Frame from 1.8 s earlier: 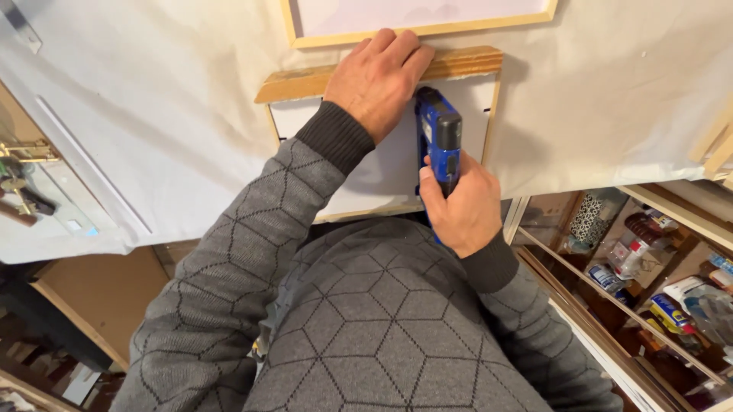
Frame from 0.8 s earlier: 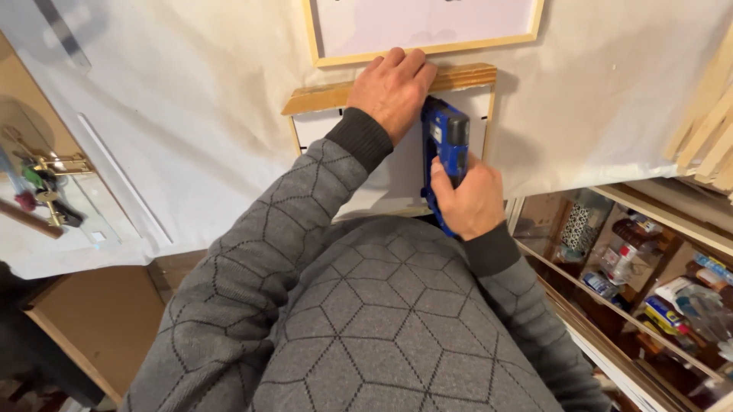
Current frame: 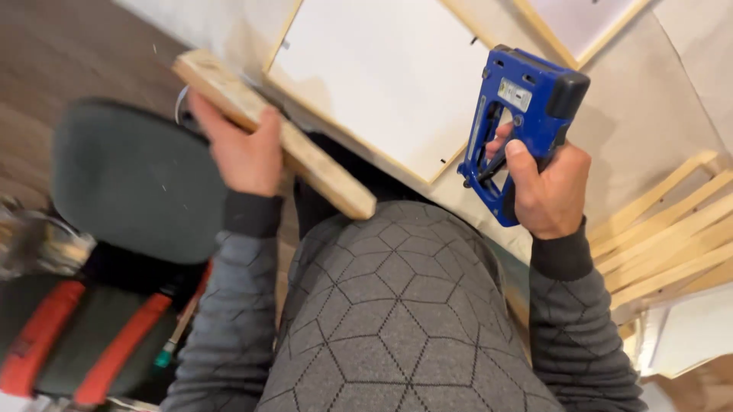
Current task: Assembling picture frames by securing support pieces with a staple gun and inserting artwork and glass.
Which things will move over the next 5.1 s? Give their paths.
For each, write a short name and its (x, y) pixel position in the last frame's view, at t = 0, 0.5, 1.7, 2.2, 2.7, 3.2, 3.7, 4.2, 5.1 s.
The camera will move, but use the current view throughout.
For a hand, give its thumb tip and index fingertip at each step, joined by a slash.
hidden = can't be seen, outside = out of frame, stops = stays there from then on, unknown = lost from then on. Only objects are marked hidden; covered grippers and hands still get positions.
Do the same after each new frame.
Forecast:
blue staple gun: (518, 124) (481, 95) hidden hidden hidden (451, 128) (449, 127) (546, 110) (526, 128)
wooden support block: (275, 133) (341, 118) (383, 139) (388, 140) (393, 136) (370, 125) (372, 125) (357, 116) outside
left hand: (272, 110)/(204, 84) (329, 103)/(258, 81) (344, 115)/(346, 104) (348, 112)/(350, 102) (371, 119)/(370, 110) (397, 145)/(399, 132) (399, 141)/(397, 131) (398, 149)/(402, 139) outside
right hand: (515, 145)/(505, 133) (485, 126)/(472, 109) unknown

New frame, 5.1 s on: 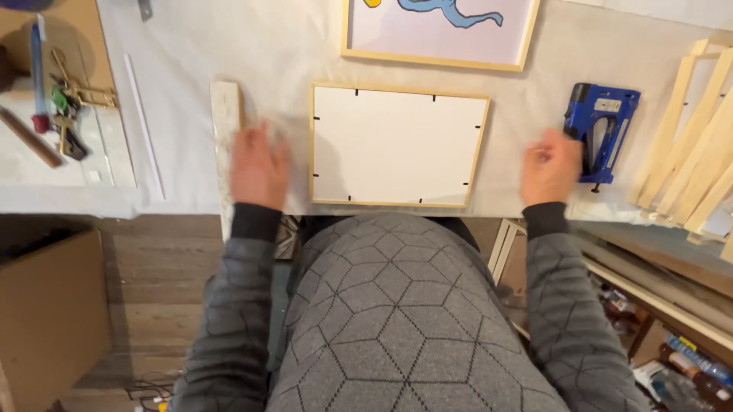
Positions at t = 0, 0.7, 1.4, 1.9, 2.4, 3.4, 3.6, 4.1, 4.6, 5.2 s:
blue staple gun: (599, 132) (599, 132) (599, 132) (599, 132) (599, 132) (599, 132) (599, 132) (599, 132) (599, 132) (582, 111)
wooden support block: (228, 149) (228, 149) (228, 149) (228, 149) (228, 149) (228, 149) (228, 149) (228, 149) (228, 149) (281, 106)
wooden picture frame with white backing: (397, 147) (394, 34) (449, 11) stops
left hand: (286, 146)/(263, 121) (292, 55)/(284, 34) (295, 14)/outside (301, 24)/outside (288, 16)/outside (326, 146)/(325, 128) (330, 142)/(328, 122) (333, 136)/(328, 118) (279, 134)/(256, 116) (299, 137)/(267, 117)
right hand: (528, 147)/(548, 133) (486, 44)/(500, 25) outside unknown

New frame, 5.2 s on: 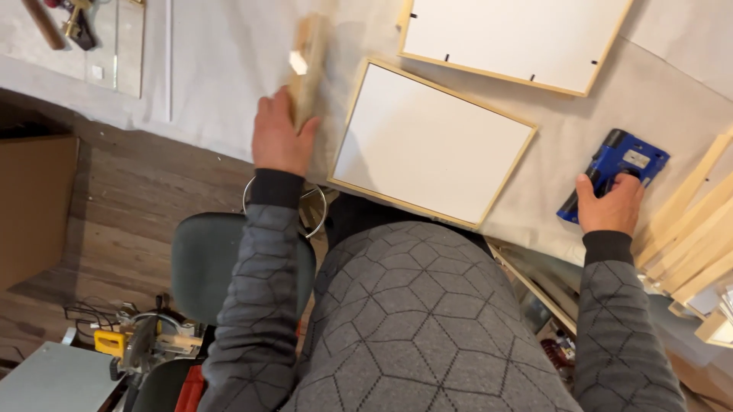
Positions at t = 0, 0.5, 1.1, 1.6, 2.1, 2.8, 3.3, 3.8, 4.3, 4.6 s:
blue staple gun: (615, 172) (634, 176) (463, 153) (378, 126) (371, 117) (372, 116) (376, 114) (416, 139) (386, 167) (359, 173)
wooden support block: (305, 82) (345, 86) (337, 82) (329, 85) (326, 90) (326, 93) (329, 93) (332, 108) (332, 111) (328, 106)
left hand: (316, 122)/(285, 89) (351, 123)/(334, 93) (363, 126)/(328, 94) (358, 127)/(325, 84) (357, 128)/(326, 86) (358, 129)/(327, 87) (358, 128)/(328, 87) (351, 157)/(329, 114) (345, 164)/(326, 123) (343, 164)/(324, 123)
right hand: (581, 180)/(615, 183) (616, 178)/(633, 178) (472, 177)/(476, 161) (405, 149)/(404, 131) (392, 137)/(403, 122) (387, 136)/(409, 125) (391, 132)/(415, 123) (429, 158)/(450, 151) (403, 185)/(416, 169) (378, 192)/(390, 176)

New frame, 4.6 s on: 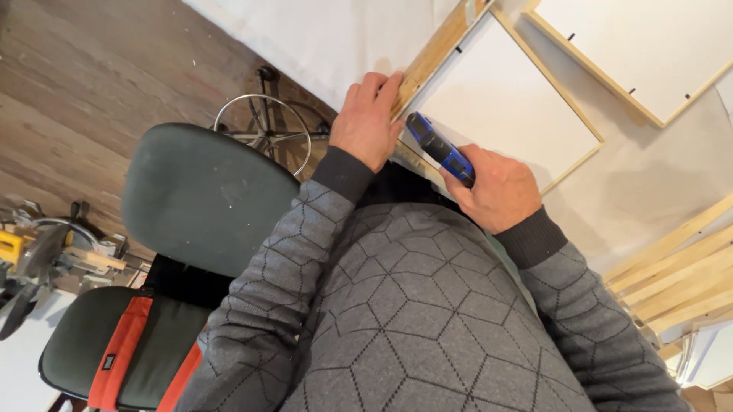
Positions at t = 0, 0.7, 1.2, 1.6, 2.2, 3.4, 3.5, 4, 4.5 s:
blue staple gun: (441, 149) (435, 147) (438, 147) (535, 195) (458, 124) (551, 162) (559, 173) (564, 182) (541, 170)
wooden support block: (433, 57) (435, 55) (436, 48) (348, 57) (380, 129) (549, 183) (553, 182) stops
left hand: (401, 127)/(399, 72) (397, 126)/(399, 74) (398, 123)/(398, 72) (351, 86)/(353, 60) (423, 223)/(431, 152) (540, 188)/(547, 151) (543, 194)/(569, 156) (547, 190)/(574, 171) (535, 171)/(530, 155)
right hand: (444, 174)/(461, 159) (440, 170)/(458, 158) (445, 169)/(462, 157) (531, 212)/(534, 198) (498, 211)/(496, 145) (527, 193)/(546, 203) (536, 185)/(555, 195) stops

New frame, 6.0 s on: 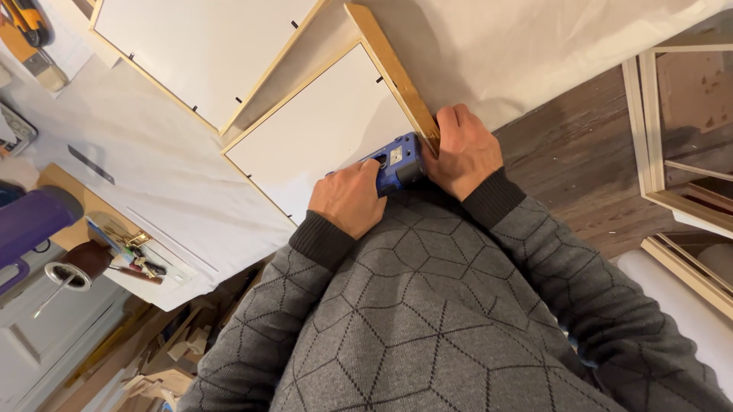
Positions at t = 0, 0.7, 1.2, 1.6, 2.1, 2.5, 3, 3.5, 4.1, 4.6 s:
blue staple gun: (389, 166) (388, 168) (366, 175) (357, 168) (349, 165) (336, 131) (353, 139) (332, 134) (328, 130) (325, 127)
wooden support block: (403, 89) (403, 90) (404, 8) (312, 44) (306, 69) (295, 64) (295, 64) (326, 38) (319, 37) (316, 33)
left hand: (380, 191)/(370, 177) (381, 195)/(367, 181) (365, 204)/(354, 179) (365, 197)/(346, 176) (357, 195)/(338, 170) (361, 174)/(338, 147) (300, 123)/(269, 87) (303, 98)/(281, 63) (296, 100)/(280, 64) (291, 98)/(277, 63)
right hand: (422, 141)/(441, 124) (422, 142)/(441, 126) (479, 12)/outside (380, 2)/(351, 2) (355, 38)/(331, 33) (375, 96)/(379, 87) (349, 159)/(359, 148) (328, 156)/(337, 145) (325, 150)/(335, 142) (318, 145)/(334, 140)

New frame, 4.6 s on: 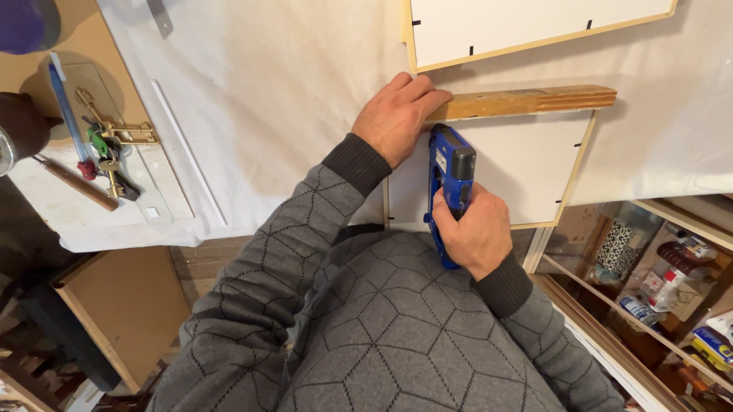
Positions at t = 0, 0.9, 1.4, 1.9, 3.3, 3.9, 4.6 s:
blue staple gun: (451, 183) (552, 202) (560, 199) (568, 191) (668, 179) (673, 174) (658, 190)
wooden support block: (504, 103) (519, 107) (508, 122) (514, 117) (319, 241) (385, 256) (390, 258)
wooden picture frame with white backing: (493, 167) (493, 167) (493, 167) (493, 167) (493, 167) (408, 177) (397, 178)
left hand: (423, 127)/(446, 94) (463, 126)/(474, 101) (540, 127)/(557, 113) (548, 121)/(562, 109) (329, 229)/(304, 224) (373, 248)/(353, 229) (378, 252)/(356, 231)
right hand: (437, 196)/(444, 196) (536, 216)/(539, 206) (552, 214)/(554, 208) (557, 206)/(558, 201) (651, 199)/(656, 187) (661, 178)/(678, 167) (473, 156)/(471, 136)

